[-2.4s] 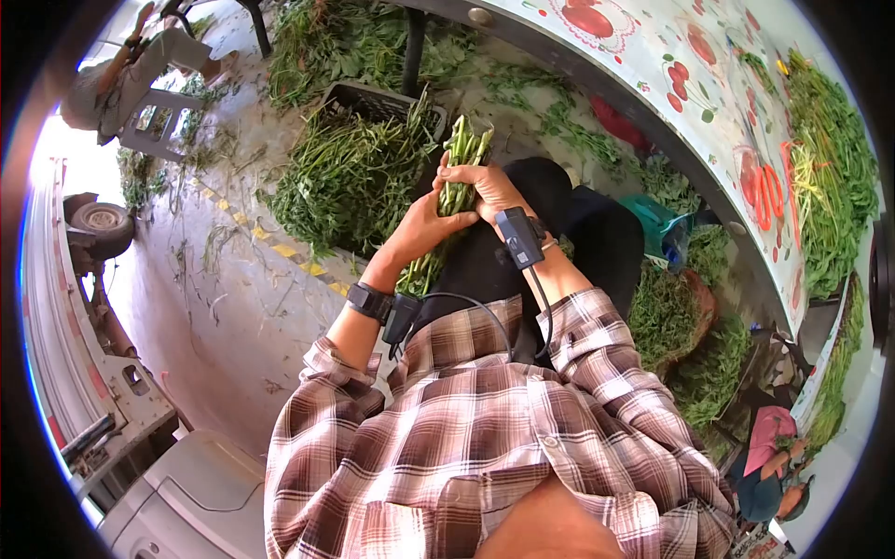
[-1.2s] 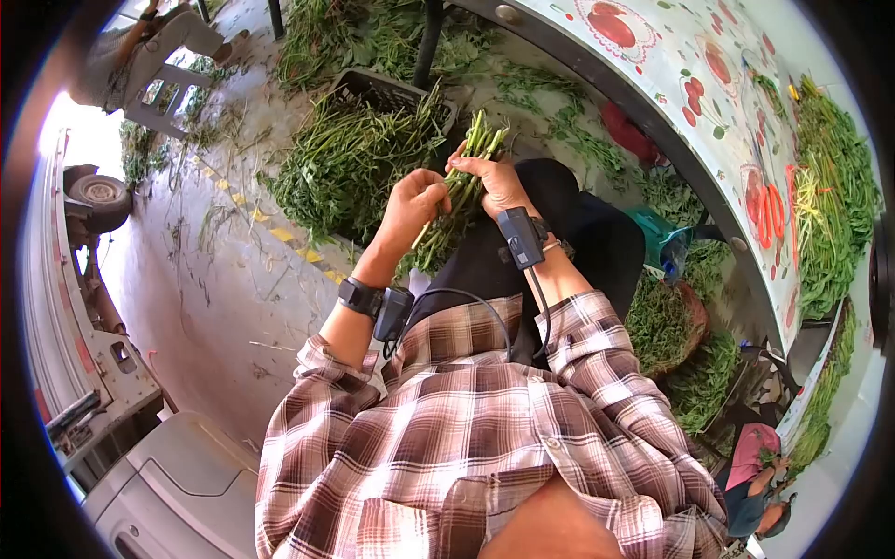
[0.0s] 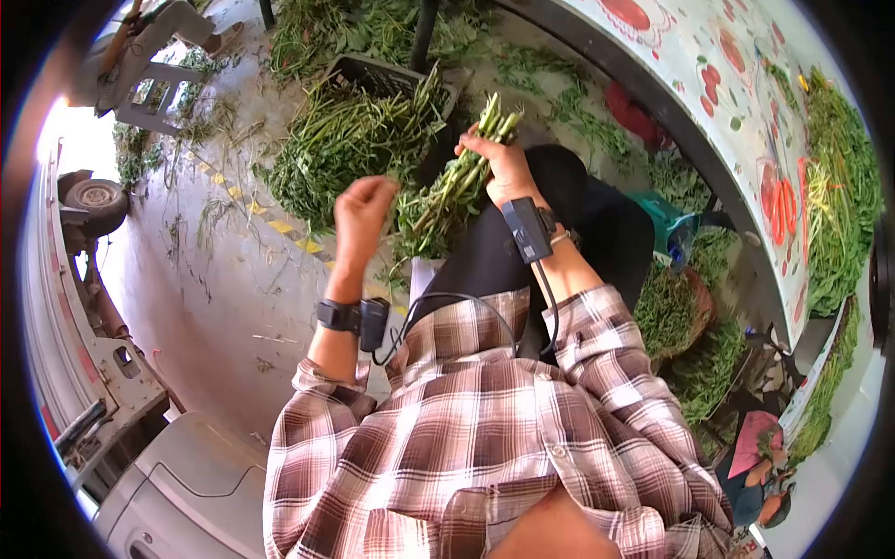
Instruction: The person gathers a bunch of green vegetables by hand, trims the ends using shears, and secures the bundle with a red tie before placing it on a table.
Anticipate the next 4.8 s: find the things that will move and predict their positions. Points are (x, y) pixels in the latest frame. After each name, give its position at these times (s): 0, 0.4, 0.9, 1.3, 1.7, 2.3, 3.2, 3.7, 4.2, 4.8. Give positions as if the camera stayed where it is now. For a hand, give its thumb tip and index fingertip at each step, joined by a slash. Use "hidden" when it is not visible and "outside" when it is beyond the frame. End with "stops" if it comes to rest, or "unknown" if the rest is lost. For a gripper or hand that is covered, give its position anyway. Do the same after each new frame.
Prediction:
bunch of green vegetable stalks: (459, 182) (463, 179) (461, 190) (453, 192) (451, 194) (451, 182) (438, 168) (435, 169) (437, 171) (451, 162)
single green stalk: hidden hidden hidden hidden hidden hidden hidden (350, 101) (294, 116) (428, 153)
left hand: (386, 184)/(388, 180) (266, 155)/(268, 151) (449, 143)/(449, 142) (431, 138)/(432, 120) (439, 145)/(459, 115) (361, 149)/(356, 133) (369, 111)/(368, 108) (358, 112)/(354, 106) (297, 123)/(303, 108) (423, 176)/(419, 176)
right hand: (465, 139)/(471, 134) (455, 145)/(460, 136) (451, 166)/(439, 152) (442, 172)/(435, 158) (439, 178)/(431, 150) (447, 150)/(450, 142) (434, 148)/(437, 143) (429, 150)/(432, 145) (432, 148)/(434, 142) (448, 132)/(454, 130)

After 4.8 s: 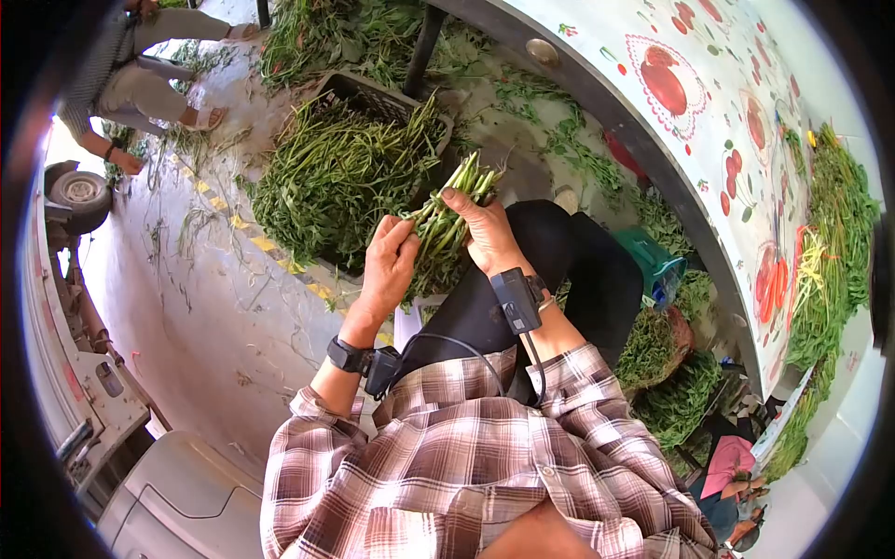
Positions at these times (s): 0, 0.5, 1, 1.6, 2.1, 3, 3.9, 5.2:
bunch of green vegetable stalks: (447, 224) (438, 243) (432, 234) (424, 228) (424, 228) (423, 231) stops
left hand: (417, 236)/(413, 235) (381, 201)/(386, 185) (312, 161)/(304, 147) (324, 163)/(312, 152) (327, 164)/(318, 151) (325, 160)/(316, 149) (315, 160)/(307, 149) (318, 159)/(306, 152)
right hand: (447, 192)/(453, 187) (439, 205)/(445, 197) (430, 205)/(436, 196) (416, 205)/(423, 196) (414, 208)/(422, 197) (412, 212)/(418, 199) stops

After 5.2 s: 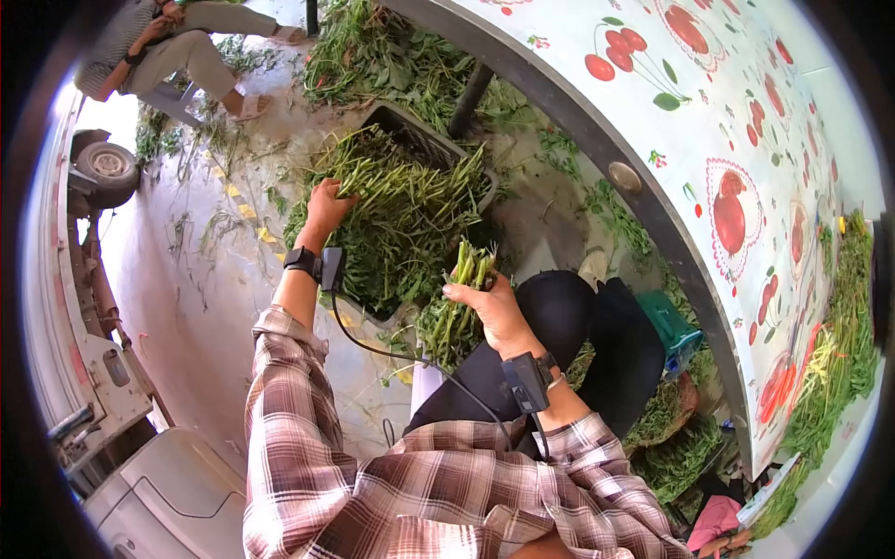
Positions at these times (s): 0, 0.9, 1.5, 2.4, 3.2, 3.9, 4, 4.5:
bunch of green vegetable stalks: (456, 313) (451, 319) (455, 316) (458, 319) (480, 341) (477, 345) (476, 344) (483, 334)
handful of leafy green stems: hidden hidden (348, 211) (270, 243) (424, 317) (450, 321) (449, 321) (418, 311)
left hand: (356, 197)/(344, 187) (315, 203)/(316, 206) (339, 210)/(335, 208) (245, 227)/(247, 216) (451, 303)/(454, 293) (476, 317)/(483, 302) (475, 317)/(484, 302) (434, 296)/(439, 283)
right hand: (448, 291)/(455, 276) (447, 295)/(453, 281) (449, 294)/(458, 281) (451, 294)/(459, 279) (473, 319)/(478, 293) (472, 326)/(471, 292) (472, 324)/(470, 290) (483, 308)/(488, 291)

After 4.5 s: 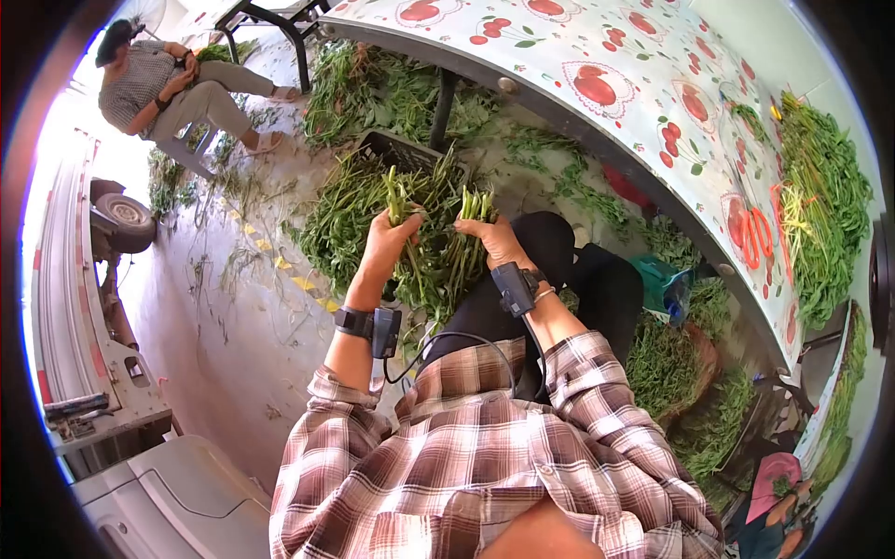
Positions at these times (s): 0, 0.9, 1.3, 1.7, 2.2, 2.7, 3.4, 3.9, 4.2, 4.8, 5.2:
handful of leafy green stems: (408, 233) (435, 234) (430, 233) (432, 232) (437, 231) (440, 229) (439, 226) (435, 231) stops
left hand: (418, 217)/(422, 211) (446, 231)/(454, 215) (440, 227)/(447, 209) (451, 231)/(452, 206) (454, 230)/(453, 203) (458, 229)/(458, 202) (452, 220)/(457, 206) (445, 223)/(449, 214) (437, 224)/(438, 215) stops

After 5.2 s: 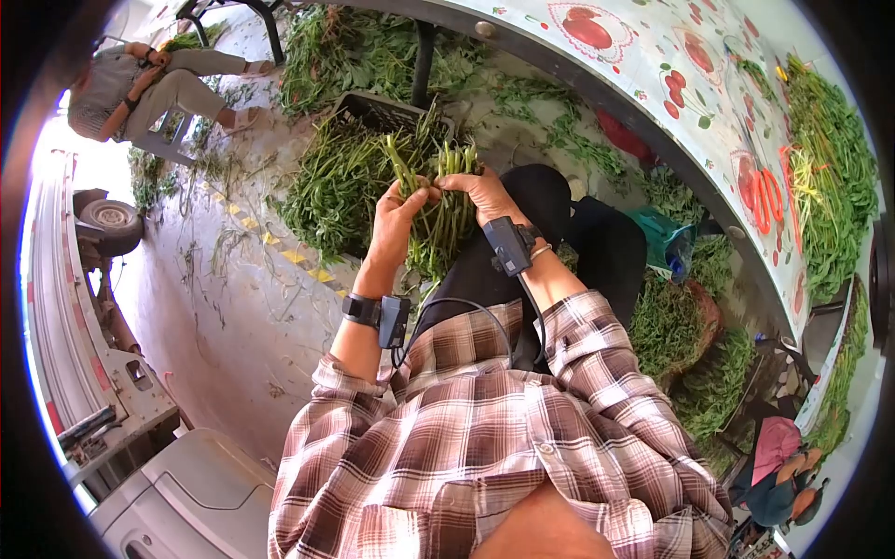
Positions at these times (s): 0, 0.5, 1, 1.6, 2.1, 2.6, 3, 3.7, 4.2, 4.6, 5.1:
handful of leafy green stems: (413, 196) (376, 223) (353, 214) (421, 184) (418, 181) (416, 176) (417, 179) (413, 178) (412, 182) (408, 184) (290, 262)
left hand: (420, 189)/(423, 182) (348, 194)/(349, 191) (343, 187)/(346, 178) (431, 175)/(431, 165) (430, 172)/(430, 164) (430, 166)/(430, 160) (428, 171)/(433, 158) (421, 170)/(428, 160) (425, 175)/(426, 166) (425, 176)/(426, 172) (247, 235)/(254, 240)
right hand: (442, 183)/(442, 173) (444, 183)/(445, 173) (443, 183)/(441, 172) (445, 184)/(438, 164) (440, 186)/(435, 167) (435, 188)/(430, 165) (438, 184)/(430, 160) (442, 184)/(435, 162) (440, 183)/(437, 165) (438, 186)/(438, 167) (452, 170)/(452, 161)

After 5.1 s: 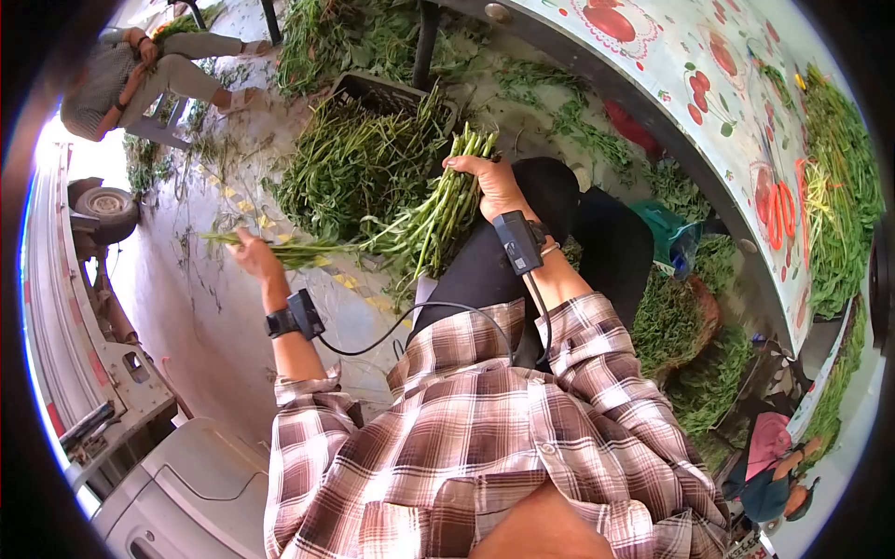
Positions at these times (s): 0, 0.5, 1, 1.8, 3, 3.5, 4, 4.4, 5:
bunch of green vegetable stalks: (447, 204) (448, 195) (447, 190) (476, 195) (515, 208) (507, 198) (489, 228) (510, 242) (515, 244)
handful of leafy green stems: (284, 253) (314, 178) hidden hidden hidden hidden hidden hidden hidden
orange-handled shears: (778, 203) (778, 203) (778, 203) (778, 203) (777, 202) (767, 182) (640, 261) (604, 259) (631, 266)
left hand: (239, 226)/(246, 231) (308, 156)/(304, 158) (413, 146)/(404, 126) (499, 218)/(500, 198) (536, 233)/(532, 209) (526, 221)/(525, 193) (527, 249)/(534, 215) (542, 272)/(544, 240) (544, 272)/(549, 239)
right hand: (453, 162)/(454, 152) (445, 164)/(451, 151) (445, 160)/(449, 148) (482, 190)/(490, 143) (777, 222)/(782, 208) (773, 215)/(777, 201) (649, 269)/(650, 251) (593, 287)/(613, 255) (615, 293)/(634, 281)

